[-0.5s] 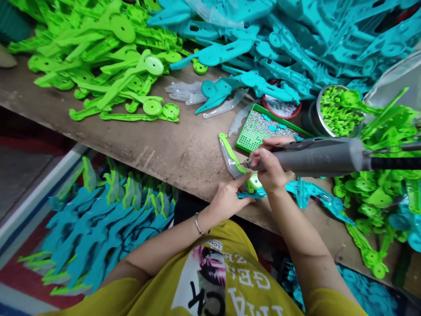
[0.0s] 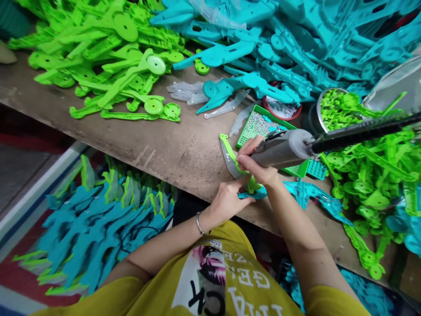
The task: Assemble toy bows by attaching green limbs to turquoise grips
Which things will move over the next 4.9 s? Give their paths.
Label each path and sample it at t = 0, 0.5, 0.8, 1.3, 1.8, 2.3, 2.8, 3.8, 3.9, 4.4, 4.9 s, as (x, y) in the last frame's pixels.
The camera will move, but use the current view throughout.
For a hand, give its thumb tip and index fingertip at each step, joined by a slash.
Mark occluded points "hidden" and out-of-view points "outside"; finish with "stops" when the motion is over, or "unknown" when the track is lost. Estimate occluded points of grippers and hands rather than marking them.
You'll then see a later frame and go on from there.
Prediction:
grey electric screwdriver: (280, 151) (310, 127) (305, 125) (304, 125) (336, 117) (276, 112) (252, 106) (260, 113) (322, 135) stops
turquoise bow grip with green limb: (297, 190) (302, 188) (300, 188) (301, 188) (272, 185) (294, 188) (297, 188) (311, 189) (309, 191) (258, 181) (241, 177)
thin red and black wire: hidden hidden hidden hidden hidden hidden hidden (316, 229) (316, 229) (291, 214) (283, 209)
left hand: (254, 199)/(252, 186) (254, 201)/(251, 173) (254, 200)/(252, 174) (254, 201)/(252, 173) (255, 201)/(253, 174) (255, 202)/(254, 175) (255, 202)/(254, 175) (265, 194)/(262, 174) (260, 193)/(262, 171) (215, 189)/(227, 166) (197, 185)/(207, 163)
right hand: (237, 158)/(242, 161) (275, 120)/(278, 118) (268, 121)/(273, 121) (268, 120)/(271, 118) (271, 112)/(272, 109) (228, 109)/(231, 105) (210, 114)/(219, 120) (277, 157)/(298, 130) (301, 185)/(304, 170) (363, 241)/(355, 231) (338, 180)/(333, 174)

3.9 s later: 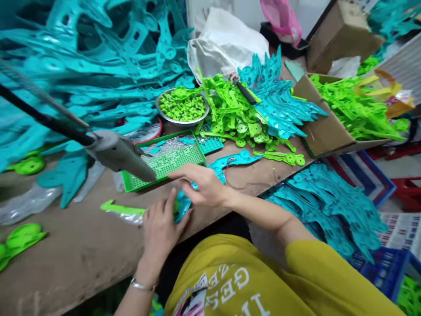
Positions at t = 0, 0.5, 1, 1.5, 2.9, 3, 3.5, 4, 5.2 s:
turquoise bow grip with green limb: (216, 169) (179, 200) (163, 214) (162, 214) (163, 219) (163, 221) (142, 230) (142, 230) (149, 224)
green bow limb half: hidden hidden hidden (232, 148) (222, 171) (222, 171) (222, 171) (213, 176) (215, 175)
thin red and black wire: (253, 183) (236, 188) (228, 191) (228, 191) (228, 196) (225, 204) (194, 216) (198, 185) (192, 174)
left hand: (188, 208)/(175, 192) (142, 251)/(126, 228) (120, 269)/(103, 246) (176, 222)/(157, 199) (179, 229)/(160, 206) (178, 230)/(161, 206) (162, 238)/(148, 232) (222, 212)/(221, 210) (229, 202)/(213, 180)
right hand: (183, 183)/(166, 177) (273, 161)/(267, 160) (233, 142)/(230, 139) (220, 158)/(225, 157) (245, 188)/(244, 185) (247, 193)/(248, 194) (202, 194)/(208, 190) (195, 193)/(203, 186) (210, 179)/(208, 168)

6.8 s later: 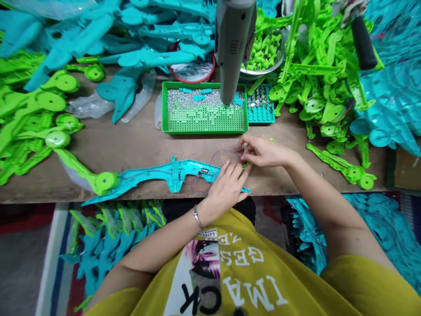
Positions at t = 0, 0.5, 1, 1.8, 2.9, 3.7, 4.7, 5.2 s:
green bow limb half: (245, 165) (247, 162) (241, 165) (249, 160) (250, 160) (257, 153) stops
thin red and black wire: (224, 150) (233, 154) (236, 153) (249, 157) (252, 157) (259, 151) stops
left hand: (247, 192)/(250, 166) (247, 192)/(250, 165) (239, 170)/(234, 150) (244, 173)/(245, 164) (245, 176)/(246, 169) (242, 177)/(246, 175) (246, 177)/(249, 175) (246, 178)/(249, 176)
right hand: (246, 158)/(238, 151) (250, 165)/(242, 150) (249, 166)/(242, 150) (252, 166)/(254, 151) (255, 161)/(253, 152) (265, 156)/(264, 150) (265, 152)/(266, 145) (265, 152)/(263, 145)

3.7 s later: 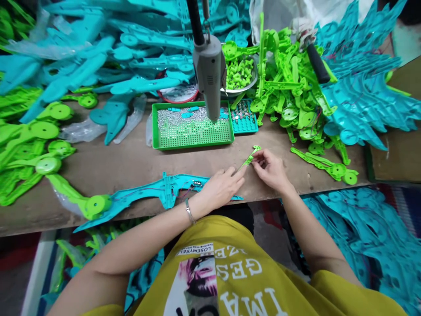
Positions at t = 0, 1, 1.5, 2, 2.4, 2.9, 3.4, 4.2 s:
green bow limb half: (249, 161) (246, 163) (247, 162) (246, 162) (245, 165) (240, 171) stops
thin red and black wire: (247, 159) (245, 160) (245, 161) (245, 162) (241, 167) (198, 207) (187, 193) (187, 191)
left hand: (235, 186)/(238, 183) (238, 185)/(240, 183) (238, 185)/(241, 184) (238, 185)/(241, 184) (228, 187)/(235, 178) (244, 192)/(237, 190) (226, 182)/(224, 183) (224, 179)/(224, 181)
right hand: (254, 163)/(252, 158) (253, 159)/(253, 153) (253, 159)/(251, 153) (255, 167)/(247, 161) (260, 162)/(256, 154) (237, 171)/(234, 171) (237, 171)/(233, 172) (234, 175)/(234, 174)

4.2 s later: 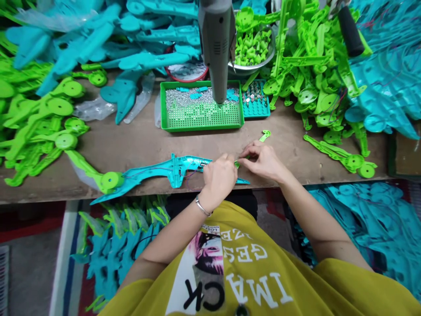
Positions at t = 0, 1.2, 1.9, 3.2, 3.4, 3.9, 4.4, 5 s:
turquoise bow grip with green limb: (176, 169) (177, 168) (176, 168) (177, 168) (173, 168) (171, 166) (162, 169) (158, 168)
green bow limb half: (245, 158) (246, 154) (244, 155) (254, 147) (252, 147) (254, 148) (253, 148) (249, 150)
thin red and black wire: (194, 173) (225, 164) (222, 162) (213, 160) (213, 165) (217, 162) (213, 164) (210, 164)
left hand: (231, 163)/(231, 165) (222, 168)/(224, 171) (217, 163)/(217, 166) (217, 168)/(217, 171) (209, 169)/(211, 171) (209, 161)/(211, 163) (208, 163)/(208, 164) (202, 162)/(205, 163)
right hand: (241, 160)/(241, 159) (241, 159)/(234, 165) (240, 159)/(230, 163) (223, 166)/(219, 167) (223, 167)/(217, 168) (222, 168)/(218, 168) (218, 170)/(217, 170) (212, 168)/(211, 169)

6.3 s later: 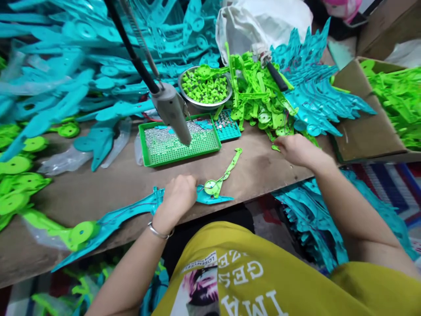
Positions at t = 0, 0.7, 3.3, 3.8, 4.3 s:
green bow limb cover: (280, 145) (268, 166) (195, 119) stops
right hand: (280, 146)/(275, 146) (277, 151)/(280, 130) unknown

